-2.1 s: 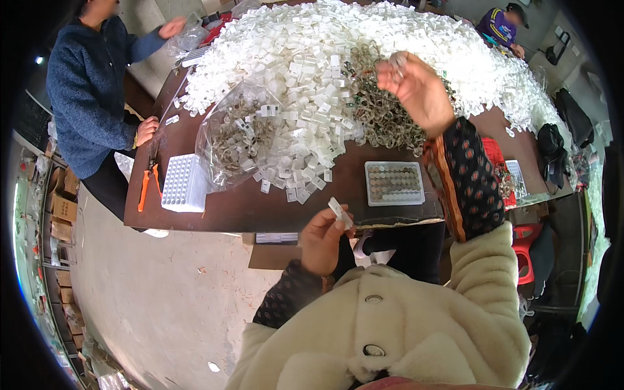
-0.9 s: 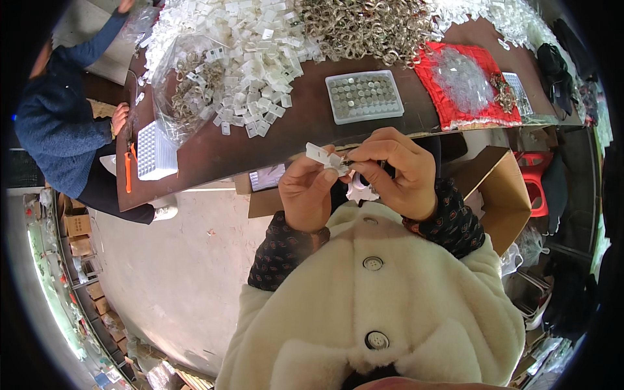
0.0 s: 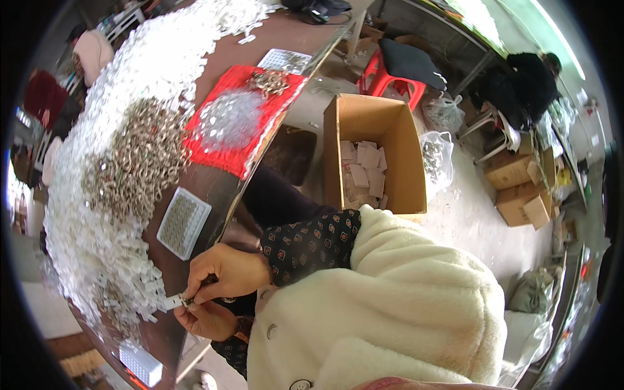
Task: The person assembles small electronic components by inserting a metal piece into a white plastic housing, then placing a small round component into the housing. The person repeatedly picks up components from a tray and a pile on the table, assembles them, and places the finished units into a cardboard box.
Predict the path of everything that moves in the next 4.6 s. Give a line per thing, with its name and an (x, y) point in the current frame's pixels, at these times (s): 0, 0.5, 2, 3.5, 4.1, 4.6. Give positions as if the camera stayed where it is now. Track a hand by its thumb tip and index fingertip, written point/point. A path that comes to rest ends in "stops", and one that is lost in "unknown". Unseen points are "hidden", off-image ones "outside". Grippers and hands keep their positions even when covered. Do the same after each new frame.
white plastic hinged housing: (175, 302) (194, 273) (189, 320) (229, 224) (246, 235) (222, 249)
metal keyring clasp with LED piece: (189, 301) hidden hidden hidden (268, 264) (247, 274)
large open cardboard box: (373, 158) (336, 156) (365, 168) (380, 157) (366, 152) (366, 152)
left hand: (182, 304)/(175, 298) (208, 291)/(199, 287) (198, 330)/(185, 325) (229, 231)/(232, 220) (249, 252)/(247, 240) (223, 264)/(221, 255)
right hand: (203, 303)/(194, 297) (238, 179)/(227, 163) (418, 143)/(422, 134) (374, 146)/(371, 144) (263, 238)/(250, 227) (234, 244)/(223, 236)

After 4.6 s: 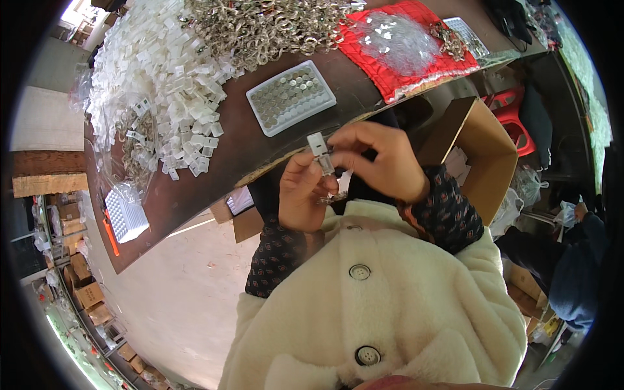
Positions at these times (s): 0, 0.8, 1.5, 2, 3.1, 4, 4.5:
white plastic hinged housing: (321, 152) (283, 142) (291, 136) (273, 146) (283, 134) (317, 166) (305, 144)
metal keyring clasp with LED piece: (330, 195) (322, 184) (315, 174) (294, 180) hidden (328, 201) (330, 187)
left hand: (311, 167)/(315, 157) (271, 140)/(283, 130) (290, 157)/(289, 145) (267, 161)/(269, 151) (314, 171)/(307, 146) (298, 169)/(315, 153) (296, 161)/(303, 152)
right hand: (342, 156)/(338, 141) (318, 102)/(310, 89) (314, 155)/(304, 140) (296, 133)/(280, 124) (312, 168)/(311, 156) (331, 174)/(321, 165) (337, 169)/(339, 150)

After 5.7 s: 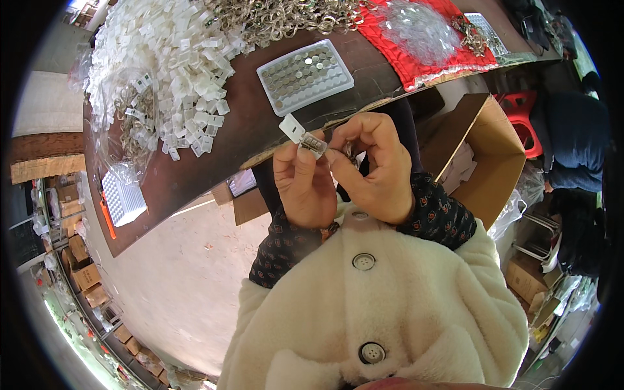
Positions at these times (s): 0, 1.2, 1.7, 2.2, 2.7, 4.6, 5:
white plastic hinged housing: (303, 136) (332, 145) (329, 151) (335, 136) (338, 133) (304, 137) hidden
metal keyring clasp with LED piece: (349, 153) (344, 173) (338, 178) hidden hidden (323, 162) (316, 170)
metal keyring clasp with LED piece: hidden hidden hidden hidden hidden outside (304, 22)
left hand: (292, 157)/(295, 144) (312, 142)/(328, 137) (311, 145)/(331, 146) (314, 137)/(327, 132) (322, 133)/(331, 135) (289, 134)/(298, 126) (285, 127)/(295, 120)
right hand: (331, 157)/(344, 129) (351, 158)/(340, 145) (348, 154)/(340, 144) (361, 134)/(353, 121) (401, 55)/(400, 46) (279, 2)/outside (318, 29)/(304, 15)

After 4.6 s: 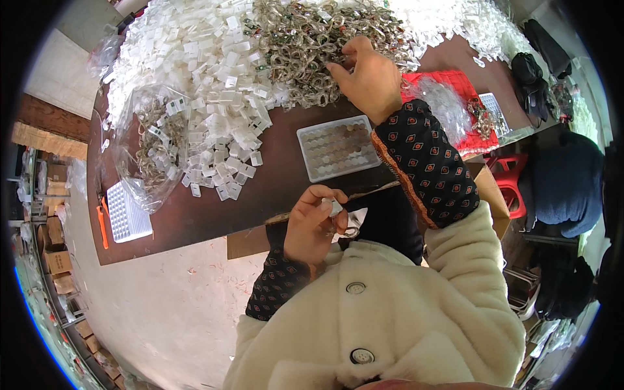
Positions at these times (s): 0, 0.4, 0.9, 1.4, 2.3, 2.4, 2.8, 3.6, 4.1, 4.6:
white plastic hinged housing: (333, 207) hidden hidden hidden (297, 237) (306, 238) (304, 240) hidden hidden (305, 244)
metal keyring clasp with LED piece: (347, 231) (341, 238) (334, 246) (333, 243) (330, 238) (339, 241) (337, 241) hidden hidden hidden
white plastic hinged housing: hidden hidden hidden (246, 170) (313, 210) (320, 213) (313, 213) (311, 205) (311, 208) (315, 215)
metal keyring clasp with LED piece: (343, 60) (360, 105) (338, 214) (330, 220) (351, 228) (355, 231) (360, 254) (346, 249) (336, 229) (359, 250)
left hand: (322, 202)/(329, 195) (322, 197)/(330, 191) (331, 217)/(333, 209) (234, 177)/(239, 162) (318, 224)/(307, 209) (325, 228)/(314, 211) (322, 230)/(310, 213) (316, 222)/(305, 210) (318, 224)/(306, 212) (318, 229)/(305, 220)
right hand: (330, 65)/(347, 57) (370, 115)/(362, 99) (351, 215)/(343, 206) (342, 215)/(335, 208) (351, 218)/(346, 209) (352, 221)/(347, 213) (346, 233)/(340, 222) (337, 229)/(331, 211) (345, 221)/(343, 200) (342, 228)/(343, 205)

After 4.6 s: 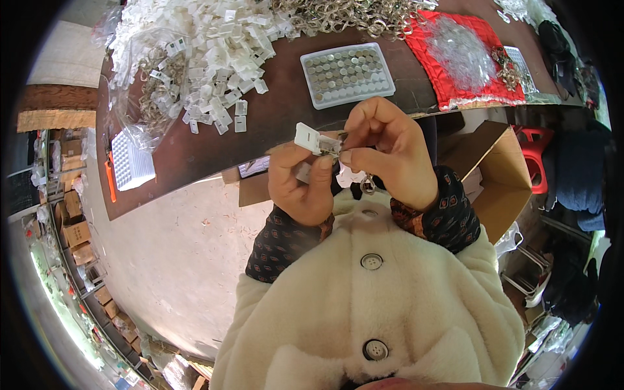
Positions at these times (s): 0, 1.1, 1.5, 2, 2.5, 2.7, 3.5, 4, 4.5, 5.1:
white plastic hinged housing: (316, 140) (303, 126) (288, 122) (299, 122) (304, 117) (309, 115) (313, 113) (309, 109) (305, 112) (324, 120)
metal keyring clasp with LED piece: (365, 182) (333, 162) (322, 162) (323, 168) (322, 162) (331, 159) (332, 169) (333, 165) (329, 163) (336, 171)
left hand: (318, 155)/(305, 146) (304, 143)/(298, 135) (289, 136)/(292, 128) (295, 135)/(300, 129) (300, 132)/(300, 121) (308, 125)/(310, 114) (305, 133)/(310, 119) (305, 133)/(308, 122) (297, 123)/(303, 116) (299, 120)/(321, 111)
right hand: (346, 154)/(347, 128) (329, 149)/(335, 124) (342, 123)/(334, 109) (336, 98)/(324, 88) (330, 101)/(323, 91) (321, 118)/(316, 110) (331, 130)/(317, 118) (328, 135)/(307, 117) (336, 101)/(331, 92) (331, 142)/(336, 128)

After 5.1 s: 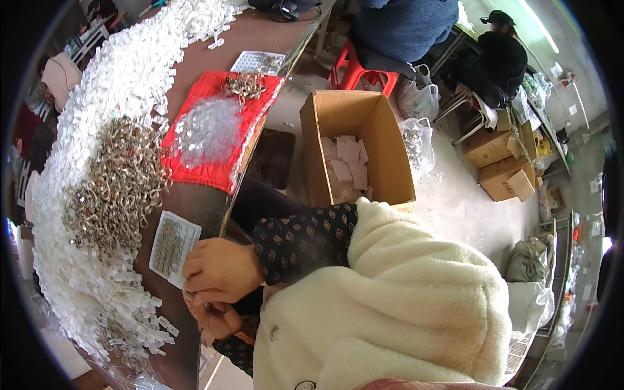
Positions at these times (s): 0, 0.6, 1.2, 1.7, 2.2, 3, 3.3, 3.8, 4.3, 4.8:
white plastic hinged housing: (193, 288) (203, 283) (207, 288) (225, 271) (220, 264) (244, 232) (249, 238) (247, 259) (254, 260) (261, 261)
metal keyring clasp with LED piece: (234, 301) (244, 298) (251, 296) (261, 287) (255, 280) (269, 255) (272, 259) (276, 273) (277, 274) (283, 275)
left hand: (187, 299)/(192, 279) (195, 295)/(201, 282) (202, 296)/(206, 280) (211, 278)/(219, 264) (213, 271)/(221, 261) (225, 235)/(233, 228) (232, 240)/(236, 228) (233, 252)/(242, 238) (242, 248)/(251, 238) (249, 248)/(258, 244)
right hand: (203, 301)/(197, 291) (200, 280)/(195, 278) (218, 288)/(205, 292) (230, 245)/(212, 241) (220, 171)/(211, 166) (258, 224)/(255, 218) (265, 231)/(262, 226) (319, 146)/(324, 118) (364, 181)/(363, 178) (349, 204)/(354, 208)

